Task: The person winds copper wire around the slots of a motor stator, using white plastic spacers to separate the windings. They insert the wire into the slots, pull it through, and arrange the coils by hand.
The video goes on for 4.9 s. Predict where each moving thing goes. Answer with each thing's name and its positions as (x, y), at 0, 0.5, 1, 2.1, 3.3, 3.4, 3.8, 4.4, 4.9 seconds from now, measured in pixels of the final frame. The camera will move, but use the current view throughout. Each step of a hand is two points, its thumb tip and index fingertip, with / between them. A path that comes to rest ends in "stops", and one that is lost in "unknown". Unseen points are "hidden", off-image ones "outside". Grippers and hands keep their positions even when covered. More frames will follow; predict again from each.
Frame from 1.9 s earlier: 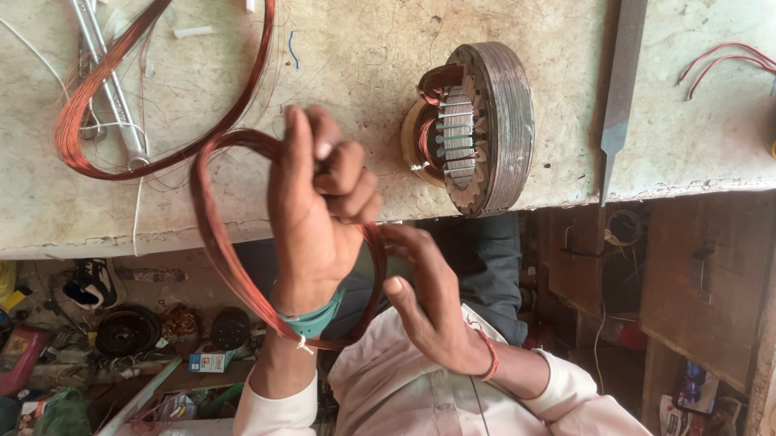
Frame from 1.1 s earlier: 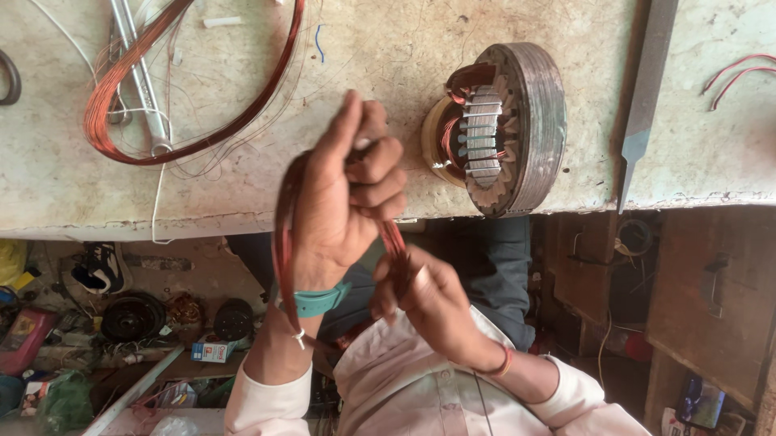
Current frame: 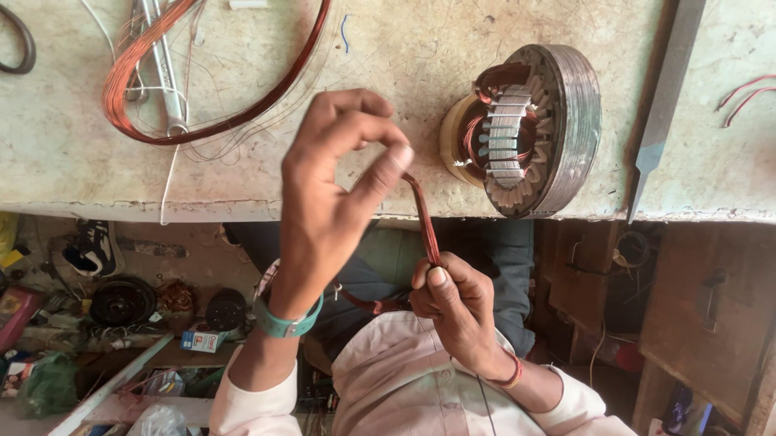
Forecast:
small copper wire coil: (394, 236) (404, 227) (415, 223) (419, 243) (399, 242) (388, 240) (383, 241) (360, 232) (363, 231)
left hand: (408, 153)/(400, 144) (159, 157)/(161, 145) (424, 193)/(399, 167) (437, 215)/(445, 206) (385, 218)/(391, 196) (401, 232)/(398, 205) (450, 222)/(478, 174) (414, 197)/(435, 185) (431, 199)/(429, 187)
right hand: (440, 273)/(420, 287) (462, 267)/(437, 278) (456, 278)/(430, 287) (517, 235)/(436, 246) (480, 231)/(488, 253) (483, 233)/(488, 254) (491, 234)/(497, 262) (467, 237)/(451, 236) (696, 199)/(664, 144)

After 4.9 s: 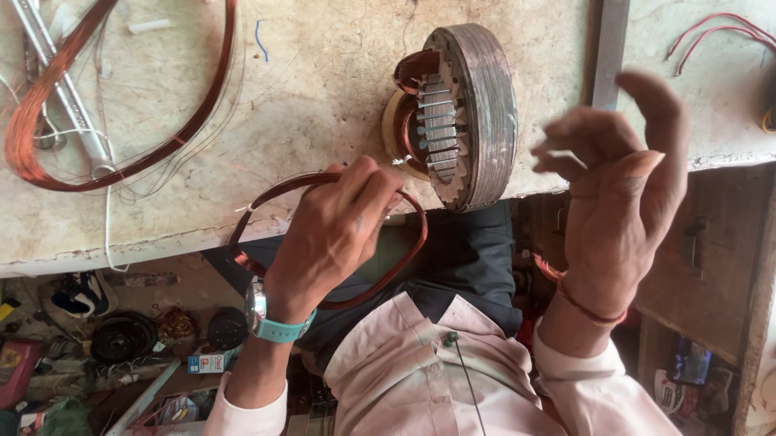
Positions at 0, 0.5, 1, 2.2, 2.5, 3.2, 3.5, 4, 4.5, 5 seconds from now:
small copper wire coil: (330, 240) (332, 245) (338, 243) (354, 220) (360, 217) (359, 226) (375, 219) (388, 226) (283, 201) (334, 221)
round metal motor stator: (461, 117) (484, 112) (484, 103) (494, 100) (496, 97) (484, 103) stops
left hand: (394, 195)/(389, 183) (402, 206)/(390, 200) (409, 202)/(399, 194) (421, 172)/(414, 163) (420, 169)/(420, 155) (431, 191)/(445, 147) (418, 283)/(414, 235) (365, 295)/(369, 300) (220, 254)/(254, 267) (194, 252)/(288, 223)
right hand: (650, 159)/(615, 104) (556, 74)/(509, 28) (512, 185)/(555, 77) (546, 186)/(592, 63) (594, 168)/(614, 68) (462, 198)/(440, 206) (466, 207)/(446, 218) (462, 243)/(423, 227) (423, 236)/(387, 236) (459, 207)/(443, 219)

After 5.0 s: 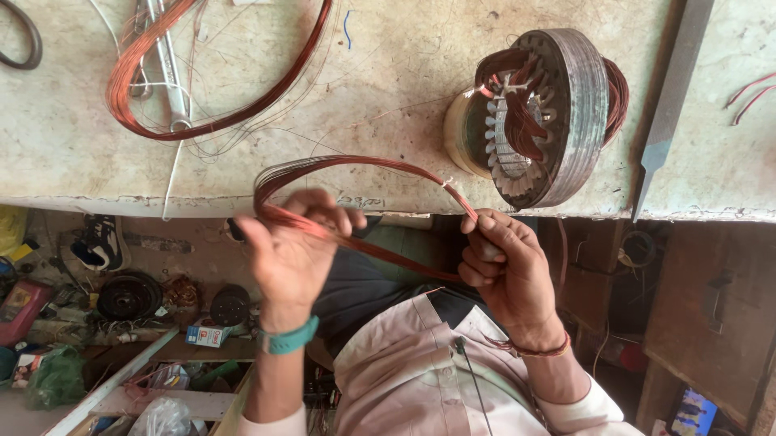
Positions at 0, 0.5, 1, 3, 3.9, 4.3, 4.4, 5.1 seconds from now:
small copper wire coil: (370, 212) (380, 201) (378, 198) (384, 207) (377, 193) (383, 200) (384, 211) (391, 198)
left hand: (235, 218)/(326, 205) (241, 161)/(290, 183) (268, 145)/(284, 166) (176, 32)/outside (433, 170)/(435, 155) (402, 169)/(412, 145) (417, 198)/(413, 170) (409, 254)/(382, 223)
right hand: (490, 219)/(473, 228) (508, 217)/(491, 225) (511, 220)/(490, 232) (500, 214)/(479, 224) (504, 210)/(481, 221) (507, 211)/(486, 223) (509, 211)/(487, 224) (518, 209)/(498, 219)

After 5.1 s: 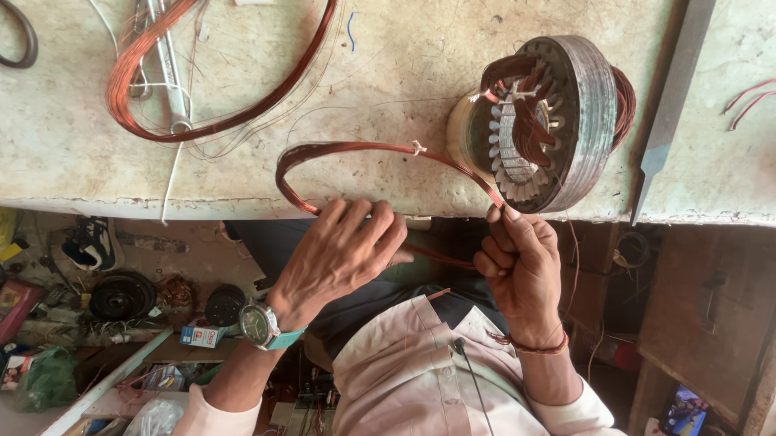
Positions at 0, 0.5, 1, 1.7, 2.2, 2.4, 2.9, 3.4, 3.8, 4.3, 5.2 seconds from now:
small copper wire coil: (390, 200) (393, 203) (382, 188) (395, 156) (398, 141) (399, 142) (408, 144) (410, 142) (415, 137) (413, 134) (400, 95)
round metal motor stator: (554, 125) (554, 125) (554, 125) (554, 125) (558, 118) (559, 118) (566, 117) (567, 116) (571, 114) (567, 117) (567, 119)
left hand: (408, 255)/(382, 224) (406, 276)/(364, 259) (452, 215)/(458, 186) (437, 137)/(472, 127) (472, 111)/(485, 104) (481, 107)/(484, 100) (489, 131)/(493, 114) (484, 132)/(496, 106) (487, 125)/(498, 107) (489, 134)/(489, 119) (463, 148)/(471, 152)
right hand: (517, 211)/(497, 221) (519, 211)/(500, 219) (508, 209)/(488, 220) (578, 191)/(564, 177) (548, 163)/(551, 132) (562, 139)/(548, 122) (555, 154)/(562, 140) (548, 144)/(561, 119) (552, 145)/(563, 129) (545, 149)/(554, 128) (560, 145)/(570, 127)

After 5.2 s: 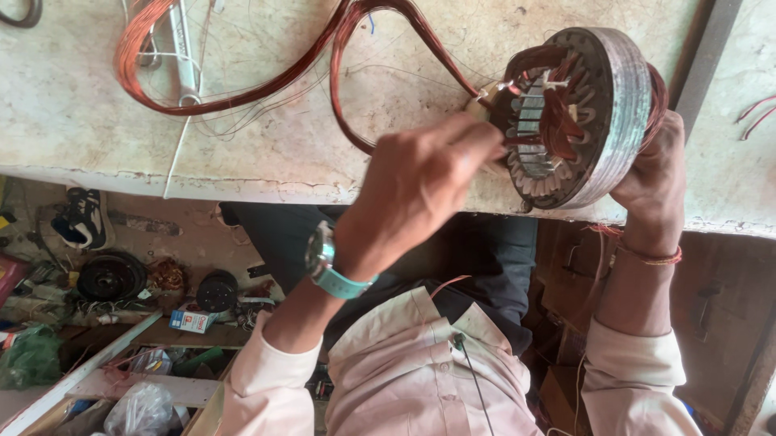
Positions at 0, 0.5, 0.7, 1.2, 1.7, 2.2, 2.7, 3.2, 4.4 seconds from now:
small copper wire coil: (412, 85) (396, 112) (395, 118) (401, 109) (395, 119) (394, 110) (393, 112) (391, 108) (403, 172)
round metal motor stator: (581, 119) (585, 120) (586, 118) (590, 116) (588, 115) (585, 116) (543, 124) (565, 122) (591, 122)
left hand: (473, 142)/(481, 147) (368, 162)/(366, 166) (382, 167)/(367, 161) (513, 154)/(514, 134) (513, 160)/(509, 144) (512, 157)/(506, 144) (489, 164)/(488, 149) (499, 160)/(490, 151) (391, 250)/(371, 228)
right hand: (570, 146)/(580, 129) (570, 148)/(589, 118) (568, 152)/(590, 118) (570, 163)/(640, 97) (566, 168)/(617, 106) (561, 168)/(601, 97) (548, 159)/(550, 127) (549, 164)/(561, 118) (582, 141)/(625, 97)

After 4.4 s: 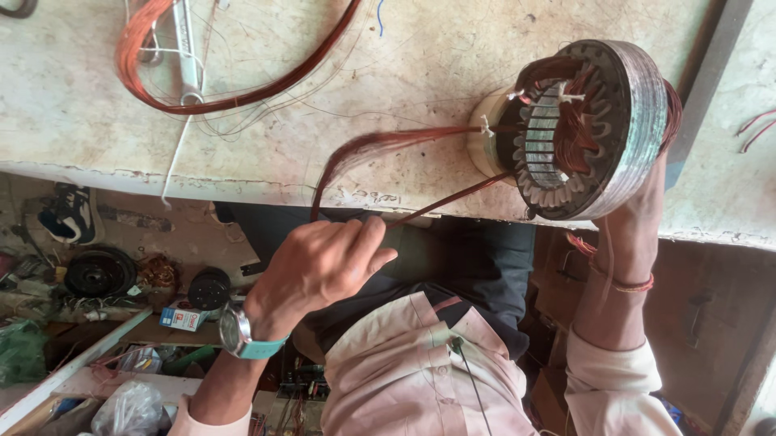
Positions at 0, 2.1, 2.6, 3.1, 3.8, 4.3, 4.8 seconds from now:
round metal motor stator: (592, 130) (580, 120) (579, 122) (577, 124) stops
right hand: (582, 148)/(626, 106) (552, 152)/(603, 117) (555, 156)/(587, 127) (547, 160)/(598, 125) (550, 155)/(611, 125) (548, 157)/(610, 123) (547, 155)/(605, 117)

